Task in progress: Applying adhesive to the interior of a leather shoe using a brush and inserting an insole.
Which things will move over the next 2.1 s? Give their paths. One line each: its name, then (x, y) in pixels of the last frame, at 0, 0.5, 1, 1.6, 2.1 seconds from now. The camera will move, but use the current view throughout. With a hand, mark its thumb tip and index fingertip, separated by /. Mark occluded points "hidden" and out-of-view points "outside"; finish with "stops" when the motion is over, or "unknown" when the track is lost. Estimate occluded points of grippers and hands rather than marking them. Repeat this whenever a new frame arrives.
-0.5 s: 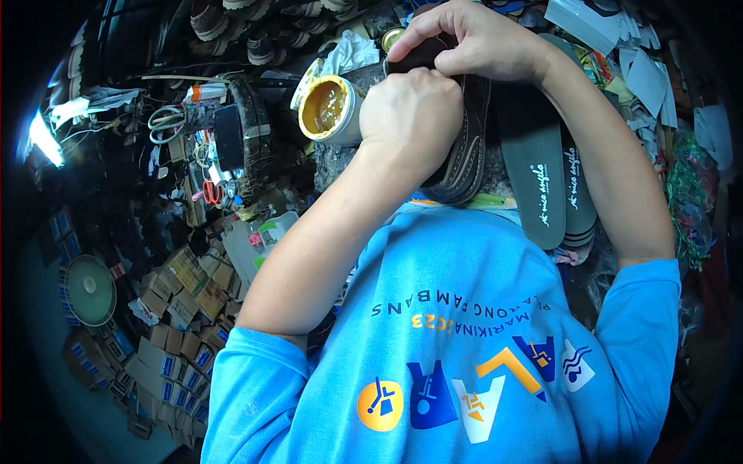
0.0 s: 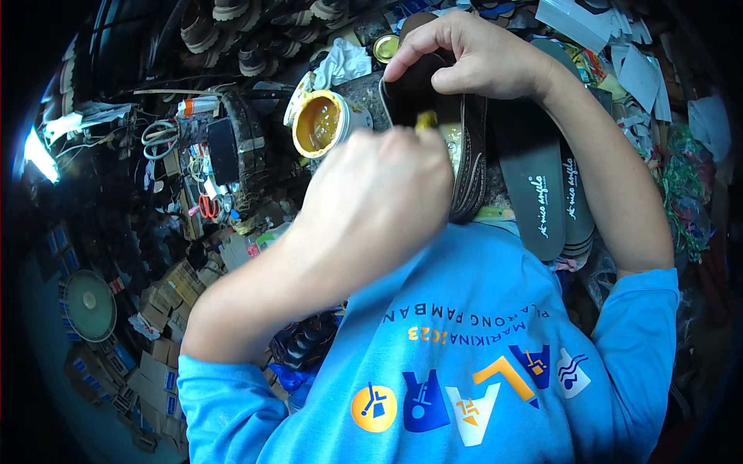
brown leather shoe: (447, 110) (439, 111) (432, 122) (447, 101) (435, 140)
yellow glue brush: (427, 122) (441, 129) (430, 177) (132, 199) (302, 125)
left hand: (418, 174)/(406, 170) (431, 179)/(435, 152) (414, 209)/(415, 201) (142, 242)/(152, 241) (279, 156)/(292, 148)
right hand: (448, 81)/(393, 76) (441, 84)/(389, 79) (442, 88)/(389, 84) (441, 14)/(383, 7) (447, 106)/(408, 115)

